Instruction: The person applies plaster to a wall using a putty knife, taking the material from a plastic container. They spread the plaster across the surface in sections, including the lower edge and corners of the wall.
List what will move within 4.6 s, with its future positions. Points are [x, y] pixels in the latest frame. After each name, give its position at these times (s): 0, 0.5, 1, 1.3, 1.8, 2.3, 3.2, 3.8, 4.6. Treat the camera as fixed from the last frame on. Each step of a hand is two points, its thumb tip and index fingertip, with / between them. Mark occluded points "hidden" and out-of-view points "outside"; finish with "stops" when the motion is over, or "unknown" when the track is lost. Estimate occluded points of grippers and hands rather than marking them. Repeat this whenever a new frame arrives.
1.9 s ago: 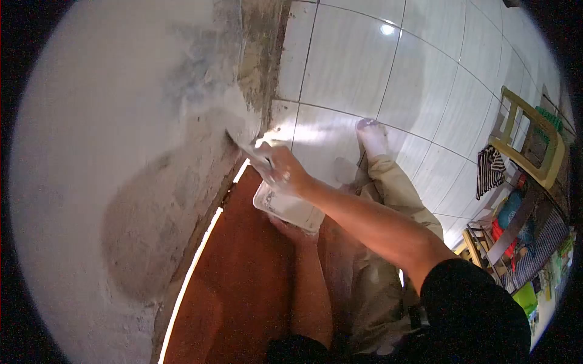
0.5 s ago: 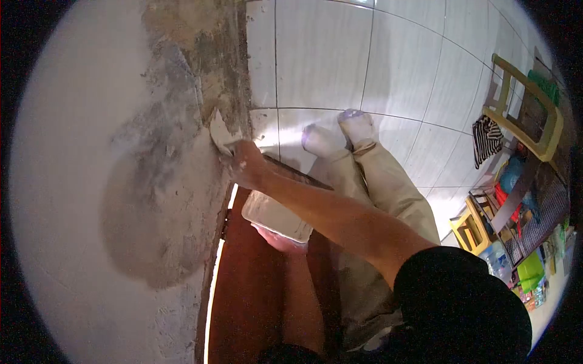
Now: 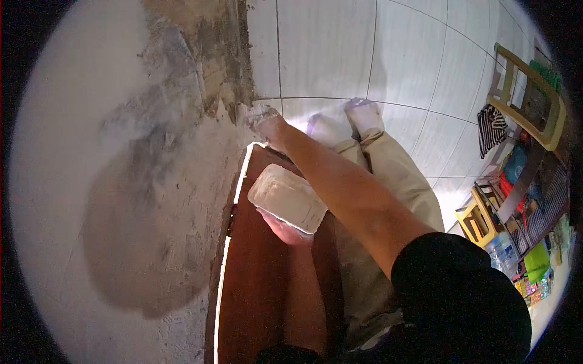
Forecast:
plaster-covered putty knife: [248, 121] [225, 95] [233, 130] [257, 135] [219, 94] [228, 93] [252, 103] [211, 151] [269, 156]
rectangular plastic container of plaster: [287, 199] [284, 191] [288, 195] [286, 194] [289, 199] [279, 194] [286, 183] [290, 212] [313, 228]
left hand: [261, 214]/[269, 188] [254, 203]/[268, 178] [259, 199]/[274, 180] [257, 201]/[272, 181] [259, 207]/[273, 186] [251, 202]/[265, 181] [253, 195]/[272, 171] [267, 227]/[277, 206] [290, 246]/[296, 222]
right hand: [251, 118]/[249, 119] [245, 82]/[236, 77] [248, 129]/[241, 128] [260, 132]/[259, 132] [228, 98]/[222, 85] [231, 96]/[231, 95] [264, 102]/[254, 97] [239, 167]/[221, 153] [282, 170]/[272, 161]

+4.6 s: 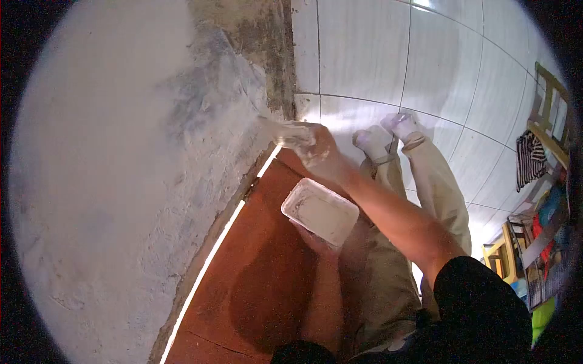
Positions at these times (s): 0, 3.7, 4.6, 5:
plaster-covered putty knife: [280, 130] [294, 120] [309, 125] [288, 112]
rectangular plastic container of plaster: [320, 212] hidden [304, 182] [303, 180]
right hand: [288, 143]/[283, 135] [304, 124]/[301, 119] [307, 123]/[306, 120] [303, 110]/[302, 103]

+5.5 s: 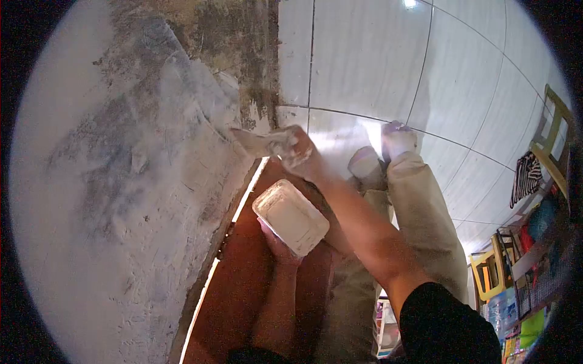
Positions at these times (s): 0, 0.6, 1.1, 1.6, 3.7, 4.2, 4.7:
plaster-covered putty knife: [260, 144] [254, 140] [320, 194] [334, 149] [374, 227] [350, 236] [388, 190]
rectangular plastic container of plaster: [291, 217] [286, 213] [301, 204] [312, 162] [351, 167] [341, 170] [330, 172]
left hand: [258, 222]/[278, 204] [255, 220]/[269, 200] [264, 197]/[293, 171] [268, 160]/[308, 136] [300, 172]/[324, 142] unknown
right hand: [276, 145]/[275, 130] [291, 134]/[273, 134] [339, 200]/[339, 175] [355, 159]/[356, 140] [386, 220]/[388, 201] [360, 231]/[352, 218] [396, 193]/[396, 172]

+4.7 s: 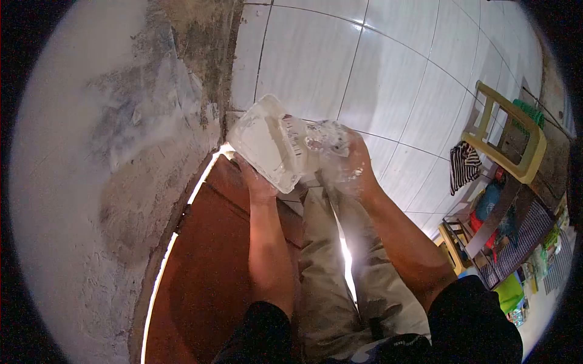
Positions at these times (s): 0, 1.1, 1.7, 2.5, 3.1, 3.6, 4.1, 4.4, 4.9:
plaster-covered putty knife: [307, 144] [268, 146] [208, 125] [209, 123] [222, 139] [234, 133] [217, 120] [240, 121] [216, 123]
rectangular plastic container of plaster: [267, 145] [251, 156] [227, 197] [234, 195] [235, 197] [238, 199] [235, 195] [241, 200] [239, 204]
left hand: [233, 152]/[252, 127] [219, 159]/[241, 138] [206, 201]/[210, 187] [209, 198]/[221, 183] [209, 197]/[224, 183] [214, 201]/[227, 189] [211, 196]/[225, 185] [217, 200]/[231, 189] [217, 201]/[233, 188]
right hand: [312, 144]/[311, 131] [269, 153]/[269, 144] [216, 148]/[215, 145] [225, 135]/[224, 128] [226, 146]/[222, 142] [233, 140]/[234, 128] [219, 124]/[220, 115] [243, 124]/[242, 119] [213, 134]/[222, 130]

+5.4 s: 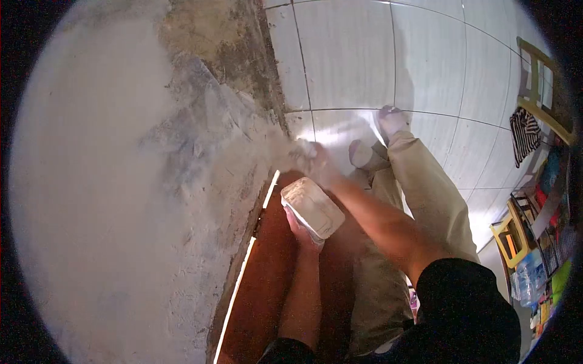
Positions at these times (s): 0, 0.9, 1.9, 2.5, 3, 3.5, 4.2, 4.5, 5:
plaster-covered putty knife: [288, 153] [297, 117] [270, 95] [294, 112] [265, 81] [251, 66] [272, 29] [218, 40] [256, 5]
rectangular plastic container of plaster: [312, 208] [314, 188] [305, 202] [315, 206] hidden hidden hidden hidden hidden
left hand: [286, 211]/[298, 194] [291, 189]/[304, 175] [278, 199]/[296, 187] [287, 205]/[305, 190] unknown
right hand: [297, 154]/[298, 141] [304, 111]/[298, 107] [269, 104]/[267, 97] [290, 112]/[284, 109] [258, 71]/[260, 75] [254, 66]/[253, 63] [270, 31]/[273, 25] [236, 55]/[229, 46] [268, 9]/outside

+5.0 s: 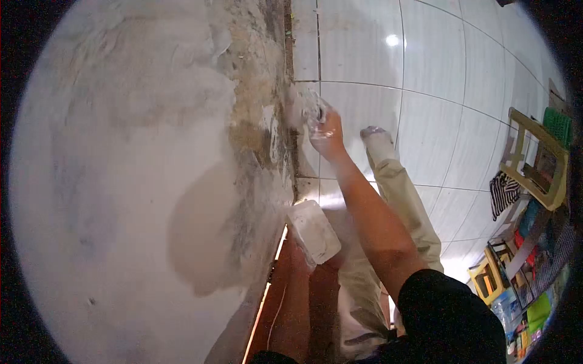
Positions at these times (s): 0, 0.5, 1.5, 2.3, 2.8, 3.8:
plaster-covered putty knife: [302, 106] [292, 89] [296, 53] [303, 112] [301, 141] [291, 154]
rectangular plastic container of plaster: hidden [315, 180] [309, 192] [310, 228] [315, 232] [307, 212]
right hand: [312, 114]/[310, 100] [305, 94]/[300, 93] [295, 65]/[299, 56] [302, 117]/[304, 115] [307, 157]/[302, 147] [286, 153]/[288, 152]

